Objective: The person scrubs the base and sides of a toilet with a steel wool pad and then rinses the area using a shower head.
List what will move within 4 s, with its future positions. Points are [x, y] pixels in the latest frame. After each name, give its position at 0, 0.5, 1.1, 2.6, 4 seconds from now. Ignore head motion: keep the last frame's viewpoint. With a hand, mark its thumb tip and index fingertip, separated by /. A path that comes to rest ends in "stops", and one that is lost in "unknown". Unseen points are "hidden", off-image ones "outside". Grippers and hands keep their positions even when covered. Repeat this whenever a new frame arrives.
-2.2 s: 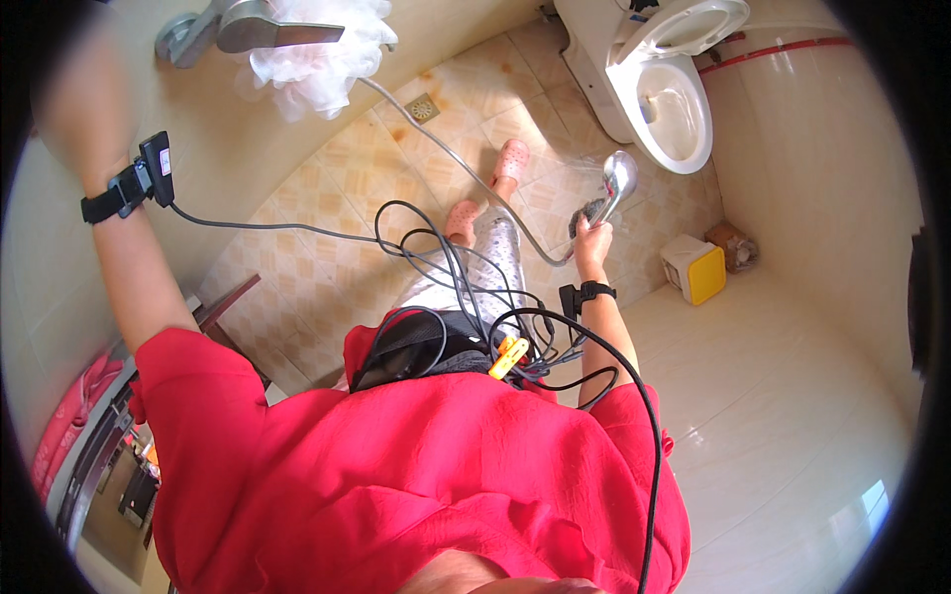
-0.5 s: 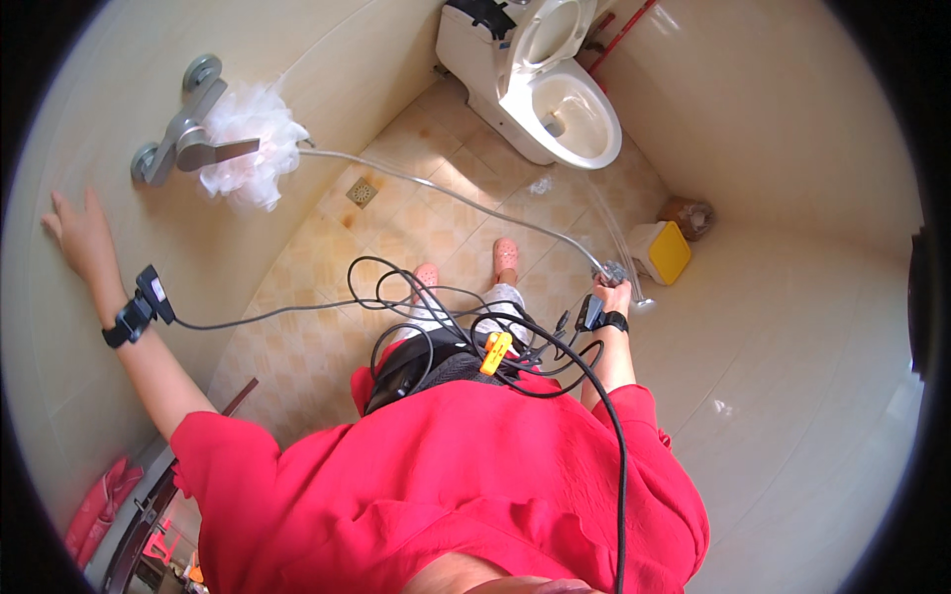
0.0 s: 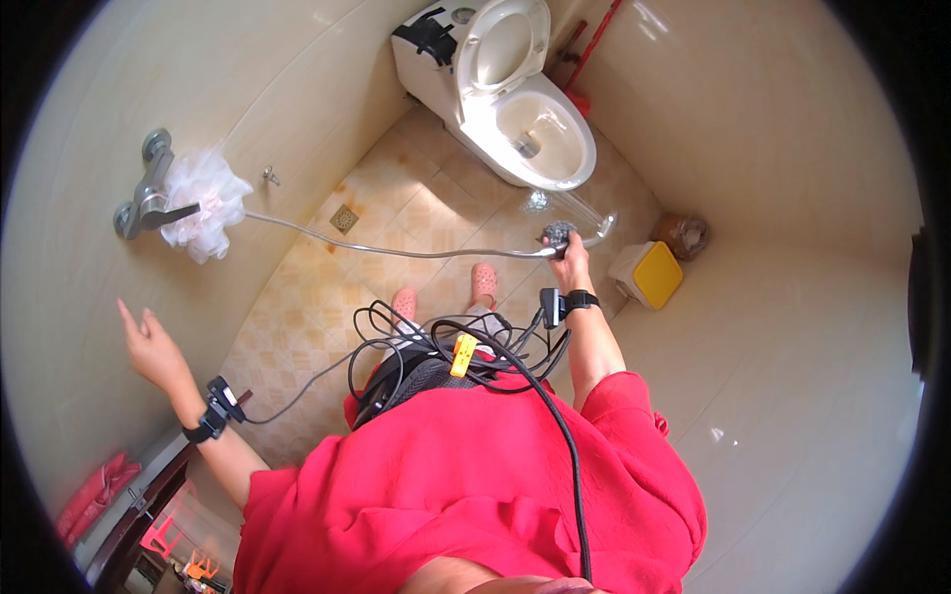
chrome handheld shower head: [591, 241] [656, 187] [660, 206] [666, 95] [724, 160]
steel wool pad: [557, 236] [626, 169] [633, 179] [641, 83] [704, 137]
left hand: [143, 316]/[119, 303] [238, 294]/[210, 265] [242, 203]/[224, 166] [410, 116]/[388, 94] [435, 119]/[417, 106]
right hand: [570, 230]/[562, 227] [637, 170]/[629, 167] [647, 184]/[640, 176] [648, 82]/[643, 82] [712, 142]/[706, 135]

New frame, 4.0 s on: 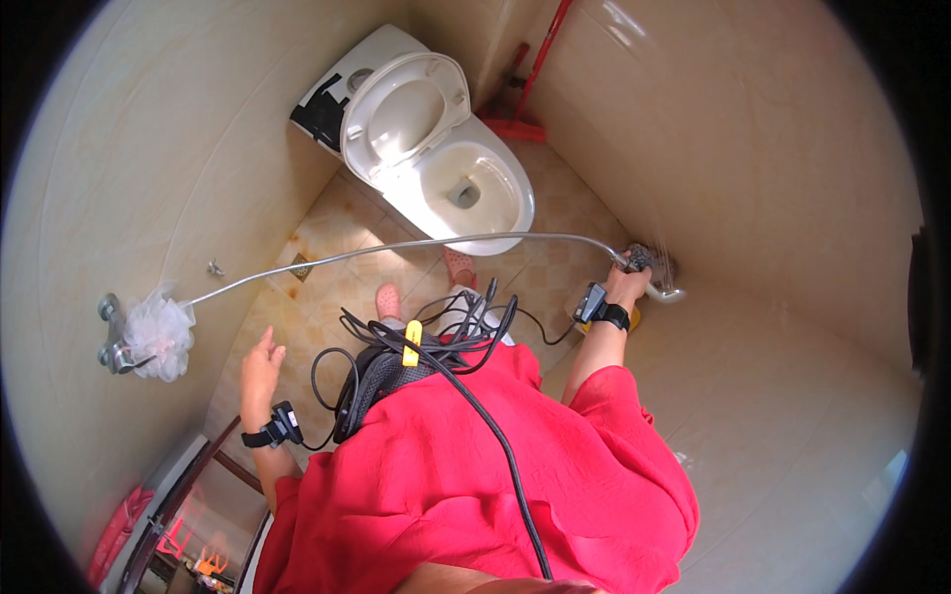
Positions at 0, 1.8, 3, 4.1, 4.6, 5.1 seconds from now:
chrome handheld shower head: [657, 293] [578, 225] [414, 192] [235, 294] [98, 450] [137, 404]
steel wool pad: [639, 258] [555, 218] [387, 217] [294, 287] [330, 311] [261, 345]
left hand: [280, 350]/[268, 327] [141, 386]/[141, 383] [304, 318]/[305, 299] [245, 341]/[256, 346] [148, 483]/[147, 465] [189, 441]/[189, 428]
right hand: [648, 267]/[643, 255] [559, 213]/[549, 210] [395, 208]/[391, 208] [302, 295]/[303, 279] [328, 306]/[341, 300] [260, 349]/[255, 325]

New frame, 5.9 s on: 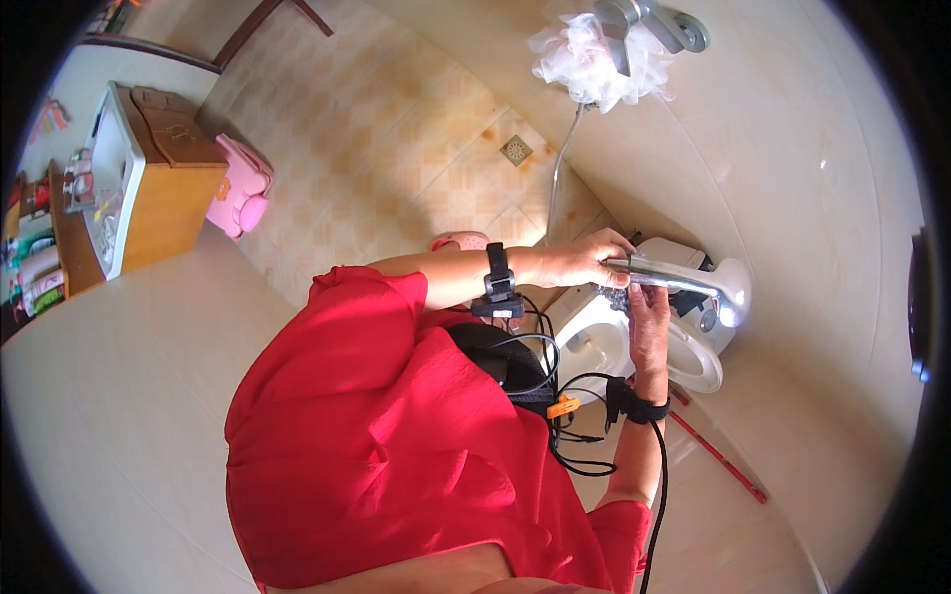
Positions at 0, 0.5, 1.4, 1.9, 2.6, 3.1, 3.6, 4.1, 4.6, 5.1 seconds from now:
chrome handheld shower head: [689, 279] [647, 285] [670, 258] [678, 284] [637, 364] [619, 380] [600, 363] [522, 156] outside hidden
steel wool pad: [621, 294] [619, 260] [603, 235] [498, 96] [356, 198] [312, 214] [274, 171] [206, 110] [216, 50] [226, 4]
left hand: [625, 281]/[631, 272] [619, 305]/[607, 283] [606, 234]/[609, 210] [497, 87]/[498, 77] [351, 190]/[341, 175] [305, 210]/[299, 198] [265, 165]/[262, 156] [199, 104]/[203, 100] [209, 45]/[214, 42] [220, 1]/outside
right hand: [636, 285]/[640, 268] [661, 273]/[635, 262] [646, 262]/[625, 246] [640, 276]/[632, 267] [601, 358]/[600, 360] [584, 377]/[584, 376] [560, 369]/[564, 373] [479, 189]/[496, 207] outside unknown

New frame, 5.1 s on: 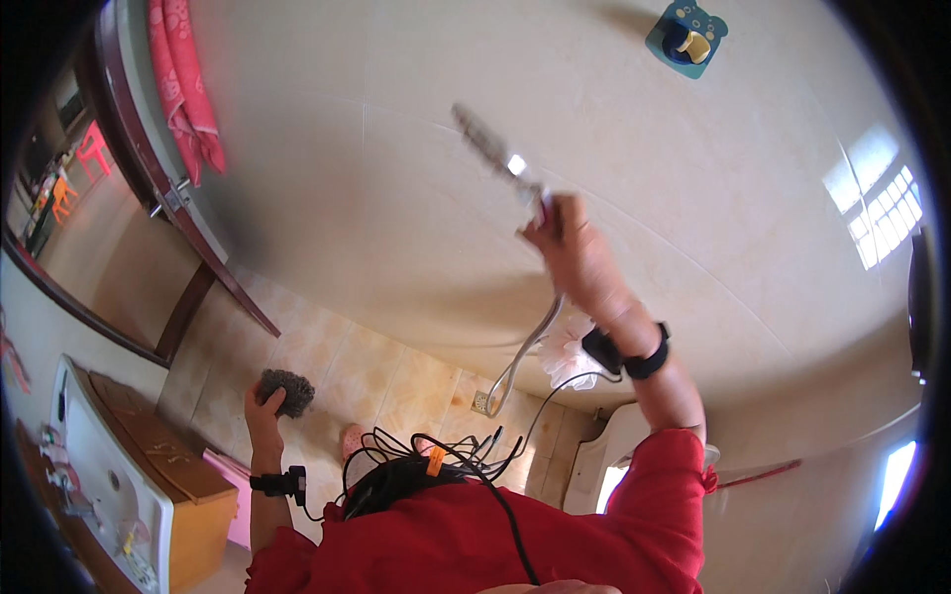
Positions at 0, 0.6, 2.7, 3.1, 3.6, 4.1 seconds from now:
chrome handheld shower head: [510, 160] outside hidden hidden hidden hidden
steel wool pad: [287, 392] [268, 344] [307, 333] [358, 315] [448, 338] [546, 440]
left hand: [281, 390]/[271, 376] [263, 339]/[255, 329] [303, 329]/[298, 316] [360, 315]/[356, 295] [446, 325]/[445, 316] [333, 353]/[331, 334]
right hand: [528, 232]/[554, 211] outside [727, 108]/[740, 80] [515, 331]/[506, 302] [442, 344]/[452, 324] [543, 429]/[543, 429]

